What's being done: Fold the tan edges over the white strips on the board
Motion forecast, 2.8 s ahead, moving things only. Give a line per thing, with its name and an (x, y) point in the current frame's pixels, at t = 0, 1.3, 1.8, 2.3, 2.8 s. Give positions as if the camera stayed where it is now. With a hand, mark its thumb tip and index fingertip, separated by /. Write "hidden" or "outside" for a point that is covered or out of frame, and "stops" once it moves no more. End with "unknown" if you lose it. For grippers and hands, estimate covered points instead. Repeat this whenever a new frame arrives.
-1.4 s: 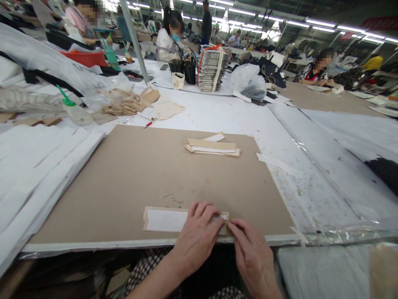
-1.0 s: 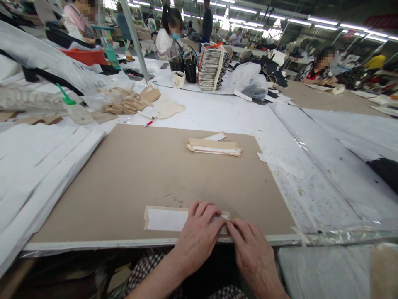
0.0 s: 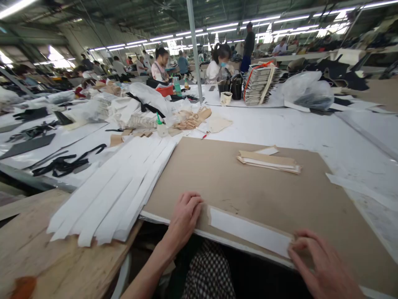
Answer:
white strip with tan edges: (250, 232) (255, 232) (256, 231) (242, 221) (241, 216)
left hand: (201, 205)/(206, 205) (209, 214)/(213, 198) (208, 218)/(213, 201) (221, 210)/(215, 193) (223, 211)/(215, 195)
right hand: (296, 253)/(296, 249) (230, 230)/(219, 222) (229, 229)/(218, 227) (257, 291)/(241, 275) outside

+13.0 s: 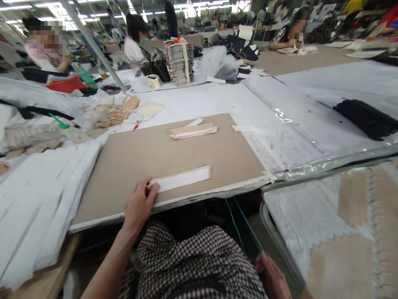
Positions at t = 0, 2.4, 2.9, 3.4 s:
white strip with tan edges: (180, 179) (157, 181) stops
left hand: (156, 185)/(153, 179) (222, 212)/(223, 212) (226, 170)/(225, 171) (215, 201)/(216, 208)

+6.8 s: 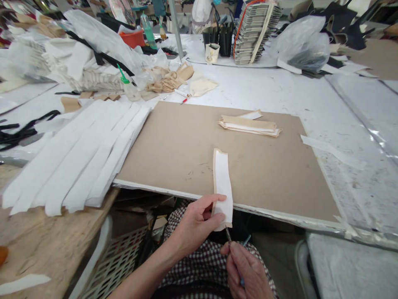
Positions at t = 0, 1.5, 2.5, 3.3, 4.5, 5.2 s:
white strip with tan edges: (223, 187) (224, 188) (223, 186) (222, 186) (220, 183) (221, 161)
purple thread snips: (234, 253) (234, 252) (234, 251) (237, 250) (289, 248) (322, 214)
left hand: (225, 217)/(227, 201) (226, 219)/(229, 204) (228, 217)/(227, 200) (228, 218)/(227, 202) (222, 208)/(222, 184) (215, 170)/(216, 158)
right hand: (232, 242)/(223, 259) (233, 241)/(224, 258) (234, 244)/(225, 260) (237, 241)/(227, 257) (302, 226)/(281, 221) (313, 216)/(307, 207)

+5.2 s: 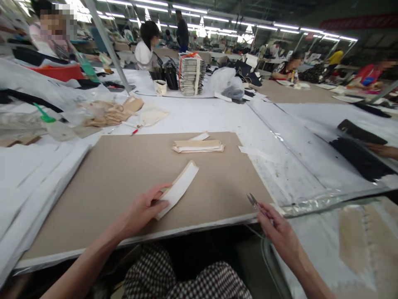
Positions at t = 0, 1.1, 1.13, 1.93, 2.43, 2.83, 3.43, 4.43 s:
white strip with tan edges: (178, 189) (184, 201) (186, 205) (189, 209) (190, 209) stops
left hand: (169, 201)/(172, 187) (170, 217)/(186, 190) (170, 220)/(188, 192) (154, 213)/(164, 194) (145, 216)/(152, 194) (146, 221)/(150, 219) (144, 224)/(153, 214) (145, 226)/(154, 216)
right hand: (255, 215)/(253, 207) (258, 242)/(251, 225) (247, 238)/(242, 218) (170, 217)/(159, 215) (170, 219)/(157, 217) (171, 222)/(153, 217) stops

